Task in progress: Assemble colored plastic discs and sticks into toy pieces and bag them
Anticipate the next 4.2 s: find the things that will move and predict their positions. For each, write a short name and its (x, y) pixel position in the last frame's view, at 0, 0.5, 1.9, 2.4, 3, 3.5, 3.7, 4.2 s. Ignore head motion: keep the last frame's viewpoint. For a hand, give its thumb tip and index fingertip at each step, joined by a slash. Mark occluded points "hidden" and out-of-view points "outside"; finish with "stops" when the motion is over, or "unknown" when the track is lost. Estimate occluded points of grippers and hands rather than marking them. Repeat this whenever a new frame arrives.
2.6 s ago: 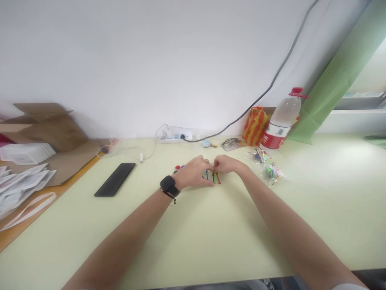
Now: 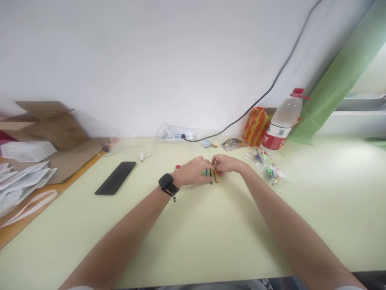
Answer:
clear plastic bag: (258, 159) (258, 159) (255, 158) (241, 164) (231, 163) (234, 160) (233, 159) (242, 150)
left hand: (215, 180)/(218, 175) (197, 160)/(196, 157) (195, 162)/(195, 158) (197, 163)/(197, 158) (203, 167)/(200, 169) (205, 167)/(202, 166) (206, 166)/(203, 166) (207, 166)/(205, 166)
right hand: (216, 171)/(213, 168) (205, 170)/(207, 168) (257, 154)/(259, 156) (242, 156)/(247, 161) (231, 155)/(234, 157) (232, 150)/(239, 153) (236, 149)/(239, 150) (245, 140)/(240, 142)

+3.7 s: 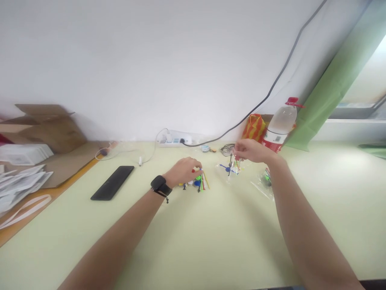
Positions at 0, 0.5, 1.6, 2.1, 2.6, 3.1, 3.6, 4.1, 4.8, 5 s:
clear plastic bag: (232, 164) (240, 155) (235, 147) (237, 132) hidden hidden hidden hidden hidden hidden
red plastic disc: hidden hidden (212, 183) (212, 183) (212, 183) (213, 182) (218, 160) (213, 156) (211, 169) (210, 171)
red plastic stick: hidden hidden hidden (216, 185) (216, 185) (219, 186) (220, 160) (215, 159) (223, 169) (228, 170)
left hand: (204, 171)/(202, 171) (205, 171)/(204, 171) (229, 150)/(228, 150) (215, 148)/(215, 147) (210, 154)/(210, 155) (215, 189)/(216, 182) (220, 167)/(221, 165) (218, 157)/(215, 157) (214, 175)/(214, 173) (211, 176)/(212, 172)
right hand: (234, 154)/(238, 155) (243, 146)/(238, 148) (240, 144)/(242, 143) (252, 133)/(252, 133) (233, 138)/(232, 131) (220, 168)/(221, 168) (233, 183)/(233, 182) (214, 157)/(215, 155) (226, 184)/(233, 182) (231, 194)/(232, 190)

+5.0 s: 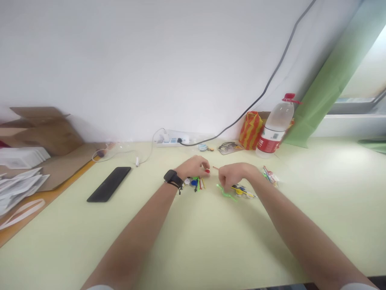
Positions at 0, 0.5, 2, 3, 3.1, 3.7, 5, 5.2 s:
green plastic disc: (226, 193) (221, 159) (217, 160) (213, 172) stops
green plastic stick: (224, 191) (222, 162) (219, 160) (222, 168) (225, 170) stops
black plastic disc: (234, 185) (234, 185) (234, 185) (234, 185) (234, 185) (230, 170) (224, 158) (223, 157)
black plastic stick: hidden (230, 185) (230, 185) (230, 185) (230, 185) (228, 169) (222, 156) (222, 155)
left hand: (208, 176)/(209, 172) (206, 177)/(209, 167) (219, 166)/(218, 165) (216, 177)/(216, 174) (214, 177)/(215, 172) (203, 174)/(207, 169) (211, 175)/(213, 171) (212, 175)/(214, 167)
right hand: (228, 194)/(229, 189) (220, 169)/(224, 164) (220, 166)/(219, 163) (229, 181)/(236, 176) (233, 185)/(238, 180) (231, 170)/(235, 171) (221, 158)/(220, 159) (218, 154)/(220, 157)

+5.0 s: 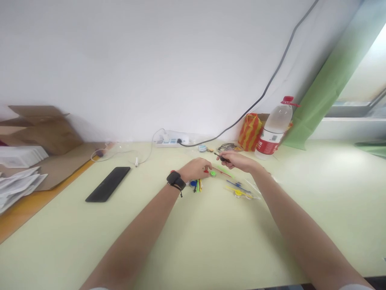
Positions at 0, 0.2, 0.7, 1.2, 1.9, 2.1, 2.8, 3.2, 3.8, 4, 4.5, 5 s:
black plastic disc: (223, 159) (223, 158) (215, 153) (212, 154) (207, 177) stops
black plastic stick: (221, 157) (221, 156) (215, 149) (213, 153) (222, 170) stops
blue plastic disc: (238, 184) (238, 184) (238, 184) (238, 184) (238, 184) (238, 184) (218, 149) (217, 152) (214, 158) (218, 174) (214, 178) (214, 178)
blue plastic stick: (239, 188) (239, 188) (239, 188) (239, 188) (239, 188) (239, 188) (218, 150) (219, 156) (218, 153) (219, 165) (220, 176) (220, 176)
yellow plastic disc: (238, 193) (238, 193) (238, 193) (238, 193) (238, 193) (238, 193) (238, 193) (238, 193) (238, 193) (238, 193) (238, 192) (226, 171)
yellow plastic stick: (233, 192) (233, 192) (233, 192) (233, 192) (233, 192) (233, 192) (233, 192) (233, 192) (233, 192) (233, 192) (233, 189) (226, 173)
left hand: (210, 176)/(212, 171) (212, 176)/(213, 168) (218, 155)/(217, 152) (214, 160)/(213, 157) (210, 185)/(211, 178) (210, 182)/(210, 174) (218, 152)/(216, 148) (218, 154)/(218, 150) (213, 165)/(214, 164) (218, 179)/(220, 178) (214, 182)/(218, 177) (212, 183)/(215, 174)
right hand: (221, 159)/(219, 160) (218, 155)/(219, 158) (213, 144)/(211, 154) (214, 158)/(213, 157) (233, 184)/(236, 178) (237, 186)/(236, 182) (216, 148)/(218, 148) (215, 152)/(214, 151) (220, 161)/(218, 161) (223, 169)/(220, 168) (241, 199)/(240, 191) (232, 177)/(229, 175)

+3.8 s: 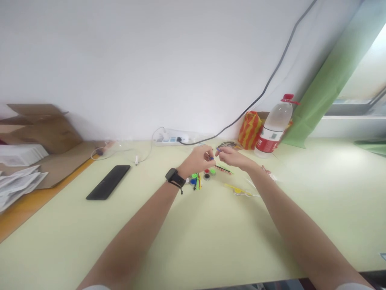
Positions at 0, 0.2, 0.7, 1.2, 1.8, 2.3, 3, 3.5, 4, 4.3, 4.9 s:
blue plastic disc: (213, 156) (217, 172) (212, 176) stops
blue plastic stick: (217, 151) (219, 163) (219, 175) stops
yellow plastic disc: (237, 190) (237, 190) (237, 190) (226, 169) (218, 156) (216, 178) (210, 180) (205, 182) stops
yellow plastic stick: (233, 188) (233, 188) (232, 187) (225, 171) (218, 155) (226, 168) (225, 172) stops
white plastic disc: (247, 193) (247, 193) (247, 193) (247, 193) (247, 193) (247, 193) (234, 176) (222, 180) (213, 180) (213, 180) (213, 183)
white plastic stick: hidden hidden hidden (242, 194) (242, 194) (242, 194) (231, 174) (222, 175) (214, 178) (214, 176) (217, 175)
left hand: (213, 163)/(214, 162) (217, 177)/(220, 176) (214, 180)/(217, 175) (211, 181)/(215, 172) (218, 161)/(217, 159) (216, 185)/(218, 181) (209, 187)/(211, 186) (212, 187)/(221, 178) (213, 183)/(215, 180) (213, 183)/(215, 179) (213, 184)/(216, 184)
right hand: (219, 159)/(217, 159) (222, 168)/(220, 166) (241, 197)/(240, 189) (231, 176)/(228, 173) (218, 159)/(218, 158) (229, 175)/(229, 175) (236, 180)/(234, 179) (222, 181)/(219, 177) (213, 178)/(213, 184) (212, 180)/(213, 184) (213, 183)/(214, 184)

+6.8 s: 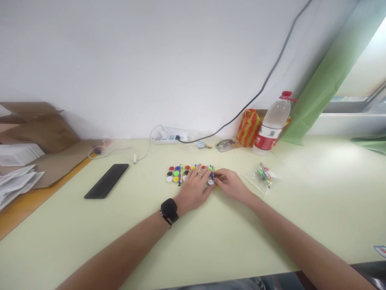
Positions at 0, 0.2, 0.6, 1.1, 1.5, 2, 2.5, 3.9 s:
clear plastic bag: (263, 177) (263, 177) (263, 177) (257, 176) (241, 170) (237, 159) (248, 142) hidden
bunch of colored discs and sticks: (265, 174) (265, 174) (265, 174) (260, 175) (246, 169) (235, 163) (235, 172) (236, 173)
left hand: (213, 185)/(215, 172) (211, 183)/(213, 172) (211, 182)/(205, 163) (210, 179)/(208, 165) (216, 177)/(212, 169) (223, 184)/(220, 180) (222, 184)/(218, 180) (231, 193)/(228, 191)
right hand: (215, 180)/(210, 178) (214, 181)/(207, 177) (222, 172)/(218, 168) (263, 168)/(273, 175) (252, 164)/(253, 169) (243, 147)/(249, 153) (256, 137)/(259, 141) (234, 175)/(228, 176)

